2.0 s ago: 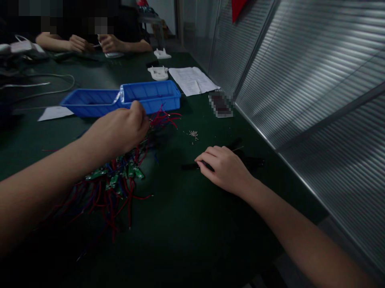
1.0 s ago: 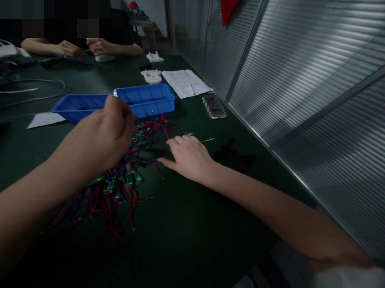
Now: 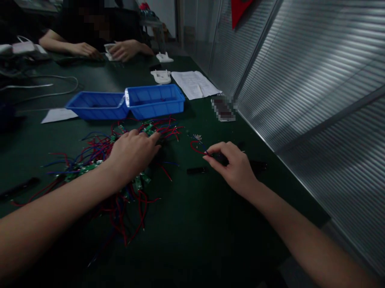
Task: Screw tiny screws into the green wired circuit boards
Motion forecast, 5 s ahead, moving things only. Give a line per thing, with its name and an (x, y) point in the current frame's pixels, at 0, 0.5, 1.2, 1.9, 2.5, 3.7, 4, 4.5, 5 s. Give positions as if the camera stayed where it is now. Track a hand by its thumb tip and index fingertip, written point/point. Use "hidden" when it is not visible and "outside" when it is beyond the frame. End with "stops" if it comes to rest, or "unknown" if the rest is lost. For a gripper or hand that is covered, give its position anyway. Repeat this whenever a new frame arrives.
green circuit board with red and blue wires: (205, 154) (207, 163) (206, 171) (198, 165) (194, 170) (198, 174) stops
small blue-handled screwdriver: (221, 158) (217, 166) (229, 166) hidden hidden (211, 177) (213, 177) (240, 171) (243, 171)
left hand: (160, 148)/(159, 138) (186, 178)/(180, 175) (196, 176)/(194, 166) (189, 172)/(186, 169) (186, 177)/(182, 177) (192, 178)/(190, 177) (196, 179)/(192, 176) (186, 148)/(188, 145) (188, 134)/(188, 131)
right hand: (209, 159)/(208, 153) (210, 167)/(204, 159) (208, 169)/(209, 161) (208, 171)/(203, 164) (206, 174)/(198, 171) (202, 178)/(199, 170) (203, 177)/(199, 172) (205, 174)/(200, 170) (205, 174)/(200, 169)

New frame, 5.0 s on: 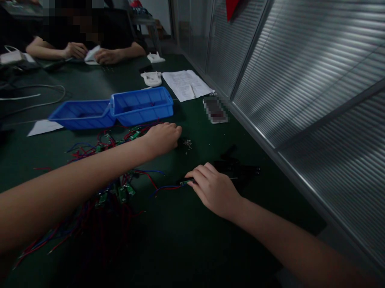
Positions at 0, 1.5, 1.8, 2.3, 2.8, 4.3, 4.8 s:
small blue-handled screwdriver: (232, 179) (230, 178) (233, 177) (233, 176) (232, 173) (232, 170) (203, 180)
left hand: (177, 140)/(177, 136) (185, 149)/(184, 146) (177, 176)/(176, 175) (189, 148)/(191, 149) (181, 176)/(181, 177) (182, 189)/(181, 183) (181, 188)/(181, 181)

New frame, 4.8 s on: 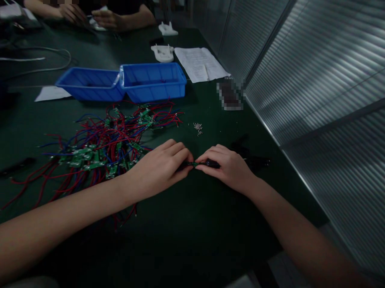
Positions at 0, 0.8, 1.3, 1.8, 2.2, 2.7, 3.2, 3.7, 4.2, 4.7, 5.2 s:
left hand: (190, 169)/(190, 163) (192, 172)/(191, 166) (191, 172)/(190, 169) (191, 173)/(191, 169) (189, 164)/(189, 159) (177, 151)/(183, 150) (181, 154)/(181, 159) (188, 157)/(189, 157) (186, 156)/(193, 154) (192, 156)/(191, 155) (192, 158)/(193, 156)
right hand: (201, 168)/(199, 163) (206, 171)/(202, 167) (206, 172)/(204, 170) (203, 173)/(205, 170) (205, 172)/(206, 171) (204, 171)/(206, 171) (205, 171)/(206, 173) (204, 171)/(205, 171) (202, 166)/(201, 165) (201, 163)/(200, 162) (201, 164)/(198, 162)

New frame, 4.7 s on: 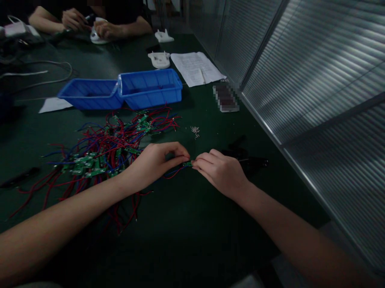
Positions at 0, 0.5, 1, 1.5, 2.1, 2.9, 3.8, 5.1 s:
left hand: (188, 160)/(189, 158) (189, 161)/(190, 160) (187, 165)/(191, 164) (189, 163)/(190, 161) (188, 163)/(190, 161) (187, 166)/(188, 162) (190, 173)/(196, 168) (189, 168)/(188, 163)
right hand: (198, 166)/(197, 165) (198, 167)/(196, 166) (198, 168)/(196, 166) (199, 168)/(196, 165) (199, 168)/(197, 166) (201, 168)/(197, 165) (201, 168)/(201, 166) (213, 115)/(219, 140)

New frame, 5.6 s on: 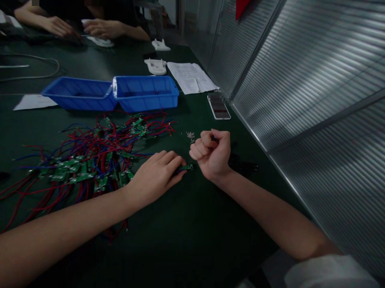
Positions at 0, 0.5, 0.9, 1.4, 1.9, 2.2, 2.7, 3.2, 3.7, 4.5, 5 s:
small blue-handled screwdriver: (213, 139) (213, 140) (198, 144) (206, 155) (203, 163) (211, 160) (216, 160) (203, 161) (202, 159) (209, 168) (211, 165)
right hand: (212, 128)/(215, 147) (212, 130)/(214, 148) (204, 134)/(202, 156) (199, 155)/(200, 155) (204, 159)/(193, 153) (204, 156)/(211, 159) (200, 158)/(209, 160) (204, 158)/(201, 156) (206, 154)/(203, 149) (197, 166)/(209, 167) (201, 163)/(206, 163)

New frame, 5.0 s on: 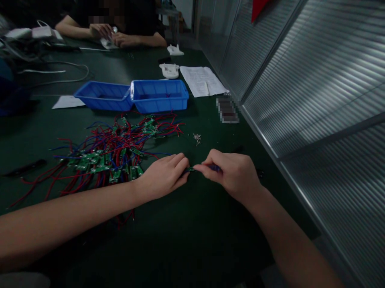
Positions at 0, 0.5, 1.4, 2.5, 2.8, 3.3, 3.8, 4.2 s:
small blue-handled screwdriver: (214, 167) (210, 173) (213, 161) (212, 162) (214, 170) (214, 167) (204, 165) (210, 162)
right hand: (204, 165)/(209, 165) (203, 169)/(208, 170) (213, 155)/(209, 153) (211, 160)/(209, 153) (203, 169)/(207, 168) (201, 168)/(207, 168) (208, 163)/(206, 162) (213, 159)/(208, 152)

